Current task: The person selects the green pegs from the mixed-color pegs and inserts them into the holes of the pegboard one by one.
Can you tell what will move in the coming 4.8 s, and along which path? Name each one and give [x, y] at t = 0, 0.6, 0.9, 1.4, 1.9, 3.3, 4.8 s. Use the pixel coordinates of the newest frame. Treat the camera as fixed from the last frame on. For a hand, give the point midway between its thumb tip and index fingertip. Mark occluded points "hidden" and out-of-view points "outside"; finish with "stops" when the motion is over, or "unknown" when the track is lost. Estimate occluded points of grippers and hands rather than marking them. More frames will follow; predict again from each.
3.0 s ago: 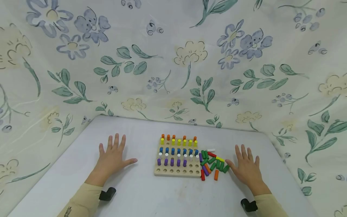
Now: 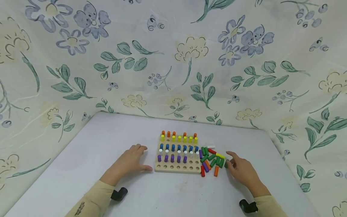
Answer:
green peg: [227, 165] [227, 164] [229, 161] [228, 162] [228, 162] [221, 160] [212, 161]
left hand: [141, 158] [146, 158] stops
right hand: [217, 157] [217, 157] [216, 159] [216, 161] [217, 162] [211, 159] [200, 161]

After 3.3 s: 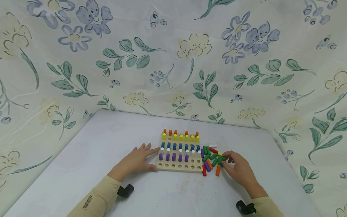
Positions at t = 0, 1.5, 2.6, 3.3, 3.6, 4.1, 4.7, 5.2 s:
green peg: [223, 159] [213, 160] [204, 162] [195, 162] [192, 161] [187, 161] [183, 163] [178, 162]
right hand: [212, 159] [202, 160] [192, 162] [184, 162] [181, 162] [176, 161] [171, 163] [167, 163]

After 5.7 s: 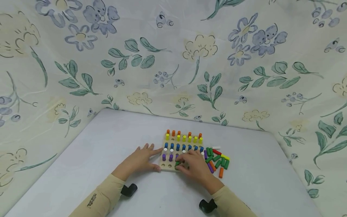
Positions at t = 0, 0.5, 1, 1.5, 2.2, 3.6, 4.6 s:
green peg: [178, 163] [174, 162] [169, 161] [165, 161] stops
right hand: [167, 163] [163, 162] [159, 161] [155, 161] [154, 161] [162, 162] [170, 161]

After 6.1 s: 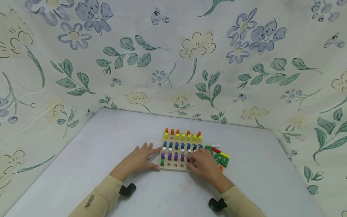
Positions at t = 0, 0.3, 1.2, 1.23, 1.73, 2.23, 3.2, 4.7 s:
right hand: [177, 161] [179, 161] [188, 161] [188, 161] [194, 161] [199, 161] [205, 160] [209, 157]

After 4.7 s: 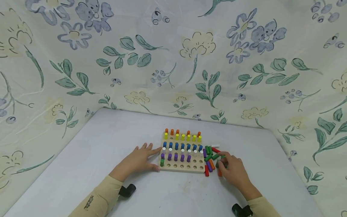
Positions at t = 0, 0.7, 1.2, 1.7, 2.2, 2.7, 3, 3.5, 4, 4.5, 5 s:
green peg: [218, 164] [220, 163] [220, 163] [220, 162] [218, 160] [215, 161] [213, 161] [210, 161] [207, 162] [204, 162] [201, 162]
right hand: [209, 157] [208, 159] [208, 161] [207, 161] [206, 161] [203, 160] [201, 161] [198, 161] [195, 162] [192, 162] [189, 162]

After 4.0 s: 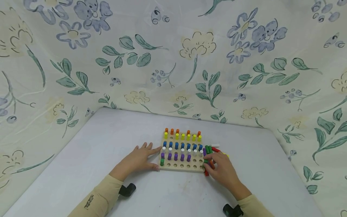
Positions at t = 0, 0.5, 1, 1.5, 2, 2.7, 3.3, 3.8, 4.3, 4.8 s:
green peg: [207, 162] [203, 162] [200, 162] [197, 162] [193, 162] [189, 162] [185, 162] [181, 162] [177, 162] [174, 161]
right hand: [195, 161] [192, 162] [189, 161] [184, 161] [181, 162] [177, 162] [173, 162] [169, 161] [165, 161] [162, 161]

